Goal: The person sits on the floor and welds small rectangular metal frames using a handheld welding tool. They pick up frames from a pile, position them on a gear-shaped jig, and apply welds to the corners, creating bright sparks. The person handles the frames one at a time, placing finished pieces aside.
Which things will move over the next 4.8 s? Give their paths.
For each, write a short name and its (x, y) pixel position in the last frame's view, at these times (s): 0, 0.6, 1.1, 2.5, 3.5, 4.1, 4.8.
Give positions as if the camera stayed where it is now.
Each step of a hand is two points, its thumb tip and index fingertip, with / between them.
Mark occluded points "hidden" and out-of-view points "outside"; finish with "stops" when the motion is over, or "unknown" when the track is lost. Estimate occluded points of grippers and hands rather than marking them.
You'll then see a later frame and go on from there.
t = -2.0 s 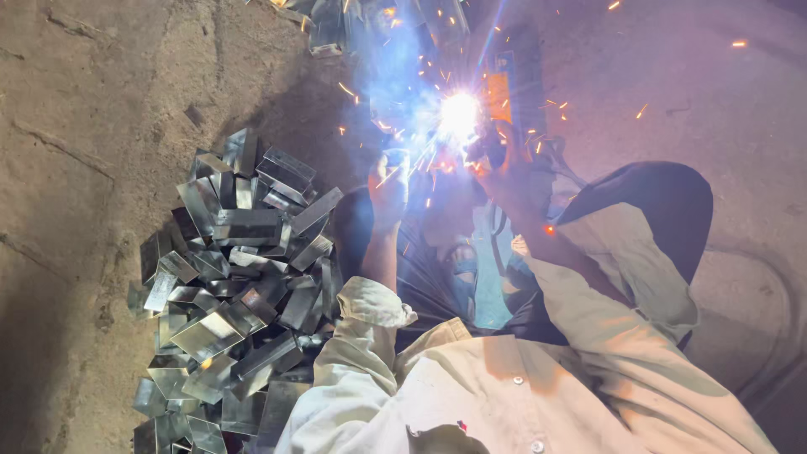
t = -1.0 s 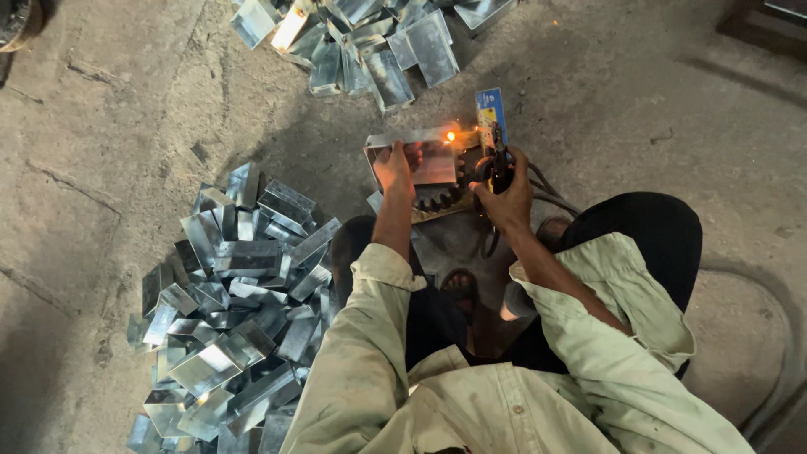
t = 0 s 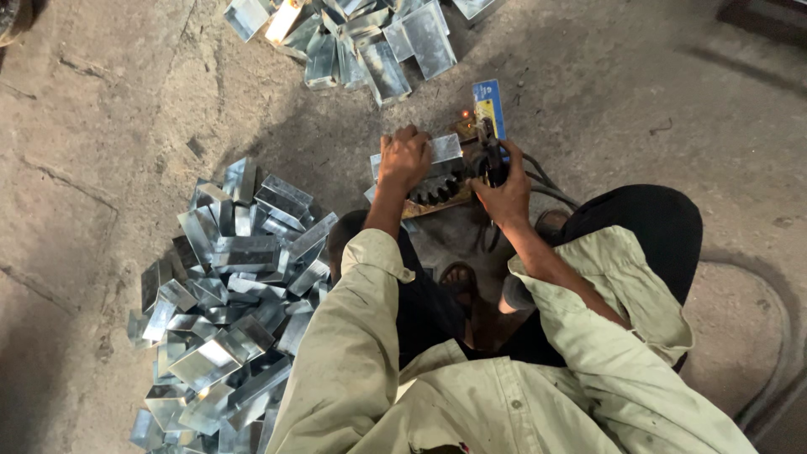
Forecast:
left hand: (427, 147)/(428, 139) (400, 186)/(390, 167) (405, 187)/(394, 169) (431, 167)/(421, 139) (401, 165)/(399, 162) (400, 189)/(399, 183) (401, 186)/(402, 180)
right hand: (471, 181)/(500, 141) (469, 186)/(496, 148) (469, 187)/(491, 150) (474, 177)/(508, 141) (470, 185)/(494, 146) (469, 192)/(489, 153) (474, 185)/(503, 144)

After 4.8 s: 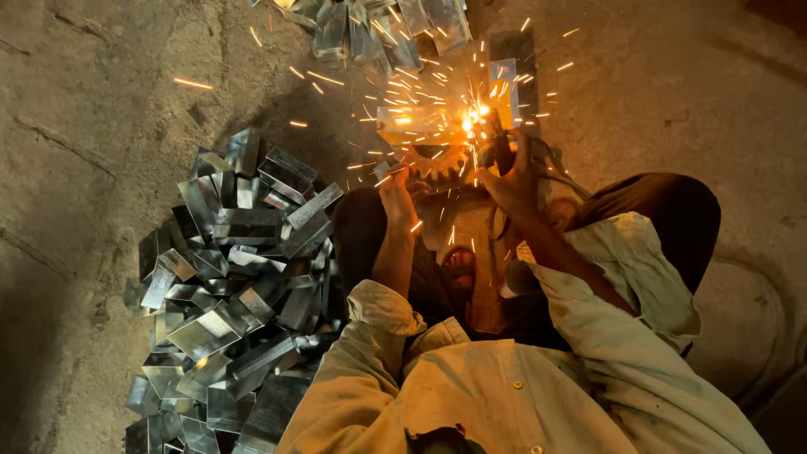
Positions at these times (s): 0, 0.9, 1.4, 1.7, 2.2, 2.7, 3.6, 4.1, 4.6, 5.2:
black welding electrode holder: (499, 144) (510, 154) (534, 150) (523, 155) (539, 120) (517, 133) (524, 135) (516, 123) (507, 120) (506, 110)
rectangular sheet-metal frame: (421, 125) (245, 30) hidden hidden hidden hidden hidden hidden hidden hidden
rectangular sheet-metal frame: hidden hidden hidden hidden (339, 280) (316, 245) (402, 144) (409, 122) (427, 120) (432, 121)
left hand: (404, 169)/(406, 163) (256, 79)/(260, 55) (299, 268)/(303, 262) (345, 265)/(329, 264) (366, 250)/(343, 250) (320, 273)/(299, 270) (433, 139)/(412, 116) (446, 132)/(399, 84) (444, 151)/(441, 104) (428, 134)/(439, 96)
right hand: (479, 169)/(511, 127) (497, 162)/(525, 133) (523, 133)/(525, 140) (507, 145)/(516, 146) (529, 115)/(534, 120) (507, 130)/(519, 121) (504, 151)/(524, 115) (487, 140)/(520, 101) (485, 140)/(515, 109) (483, 132)/(512, 101)

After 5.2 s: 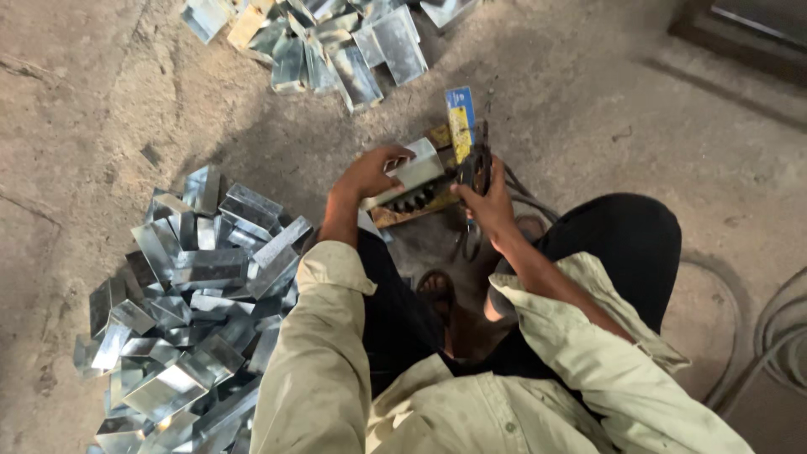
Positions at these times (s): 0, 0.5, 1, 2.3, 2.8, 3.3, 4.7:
black welding electrode holder: (477, 166) (472, 170) (461, 173) (464, 171) (462, 174) (464, 174) (477, 164)
rectangular sheet-metal frame: (403, 173) (393, 154) (389, 160) (394, 163) (394, 163) (394, 163) (389, 157)
left hand: (400, 185)/(409, 148) (386, 162)/(398, 134) (390, 184)/(389, 162) (354, 185)/(353, 174) (355, 186)/(354, 175) (356, 184)/(356, 175) (403, 151)/(383, 126)
right hand: (456, 188)/(482, 157) (453, 194)/(484, 154) (445, 203)/(472, 159) (451, 202)/(469, 161) (449, 204)/(465, 167) (448, 205)/(466, 164) (456, 191)/(490, 152)

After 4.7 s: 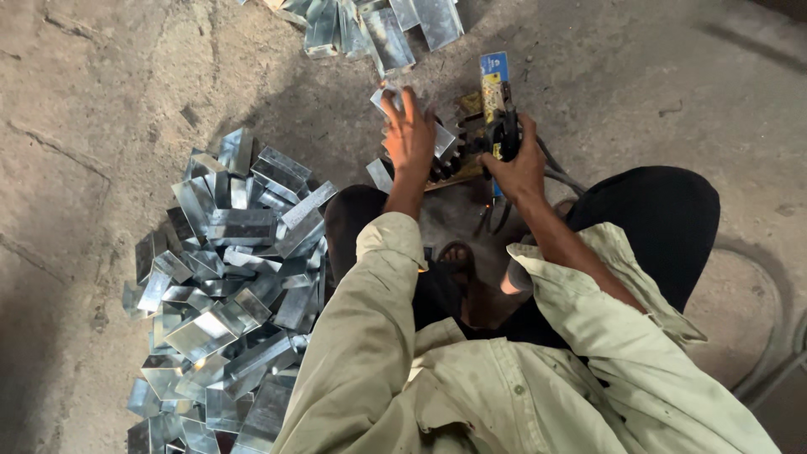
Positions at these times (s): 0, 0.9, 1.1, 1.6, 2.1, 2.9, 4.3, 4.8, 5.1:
black welding electrode holder: (504, 129) (483, 135) (485, 137) (493, 131) (485, 135) (486, 137) (510, 130) (507, 131) (519, 126)
rectangular sheet-metal frame: (414, 124) (419, 122) (421, 121) (421, 121) (421, 121) (421, 121) (425, 119) (423, 120) (432, 120)
left hand: (429, 117)/(408, 91) (425, 148)/(415, 115) (417, 160)/(404, 138) (409, 159)/(404, 143) (408, 157)/(402, 144) (409, 159)/(404, 144) (429, 135)/(429, 94) (431, 126)/(418, 98) (414, 109)/(417, 94)
right hand: (482, 158)/(520, 115) (464, 166)/(499, 123) (464, 165)/(500, 122) (469, 161)/(502, 121) (466, 167)/(499, 123) (466, 168)/(499, 124) (483, 159)/(516, 123) (484, 161)/(520, 123) (489, 156)/(531, 120)

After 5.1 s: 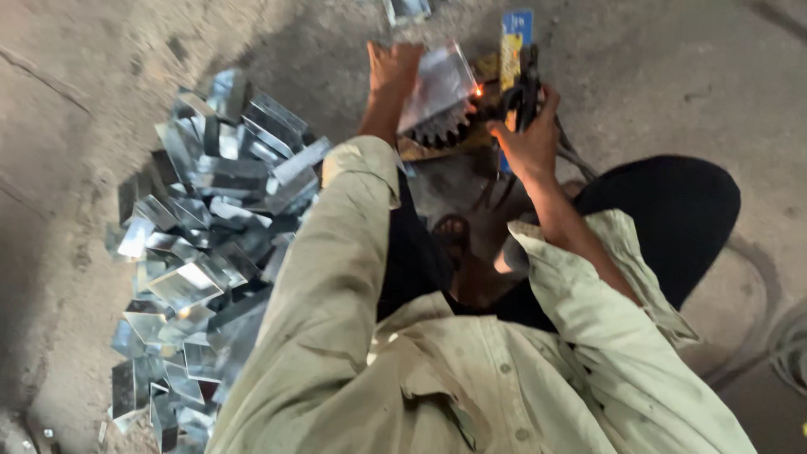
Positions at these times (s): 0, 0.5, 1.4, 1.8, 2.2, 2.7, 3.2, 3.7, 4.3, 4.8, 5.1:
black welding electrode holder: (525, 95) (490, 104) (495, 100) (491, 103) (492, 105) (493, 103) (524, 85) (533, 82) (522, 72) (514, 77) (515, 76)
rectangular sheet-metal frame: (432, 86) (412, 83) (419, 81) (419, 81) (419, 81) (419, 81) (419, 81) (421, 75) (413, 62) (412, 48) (415, 70)
left hand: (415, 72)/(418, 56) (414, 102)/(419, 82) (404, 108)/(400, 89) (390, 105)/(378, 85) (388, 106)/(378, 86) (390, 104)/(381, 84) (390, 103)/(383, 85) (420, 92)/(413, 49) (421, 71)/(392, 44) (414, 73)/(433, 41) (425, 67)/(426, 50)
right hand: (490, 125)/(537, 88) (470, 139)/(504, 90) (471, 136)/(506, 87) (471, 138)/(502, 90) (470, 139)/(500, 89) (472, 136)/(501, 89) (518, 102)/(539, 78) (519, 102)/(542, 66) (499, 103)/(538, 59) (488, 112)/(529, 65) (490, 112)/(530, 66)

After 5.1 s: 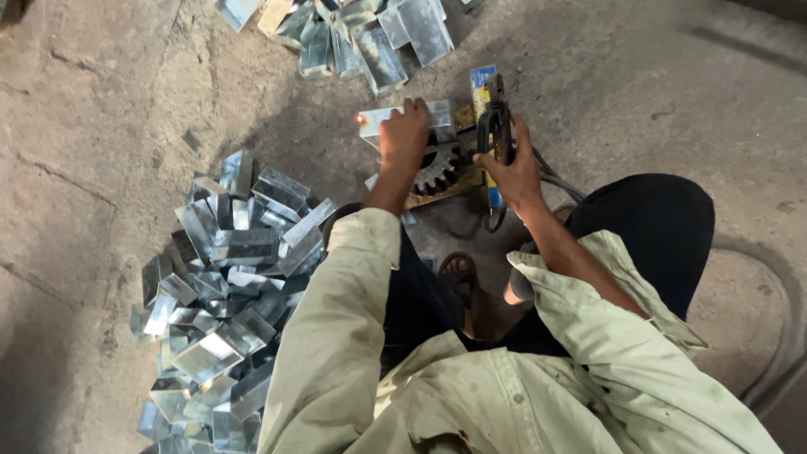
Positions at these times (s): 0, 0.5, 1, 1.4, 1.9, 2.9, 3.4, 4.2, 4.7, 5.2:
black welding electrode holder: (498, 125) (484, 133) (477, 136) (481, 137) (479, 139) (480, 139) (478, 136) (476, 140) (539, 103) (524, 121)
left hand: (414, 120)/(414, 105) (405, 157)/(393, 138) (395, 169)/(383, 154) (391, 168)/(381, 156) (391, 170)/(382, 156) (391, 168)/(381, 153) (392, 169)/(384, 155) (391, 171)/(383, 156) (434, 138)/(416, 97) unknown
right hand: (477, 160)/(511, 114) (465, 170)/(496, 118) (461, 173)/(492, 124) (462, 172)/(493, 122) (459, 174)/(490, 125) (457, 167)/(478, 130) (463, 171)/(489, 125) (461, 174)/(488, 128) (513, 125)/(537, 103) (515, 139)/(528, 112)

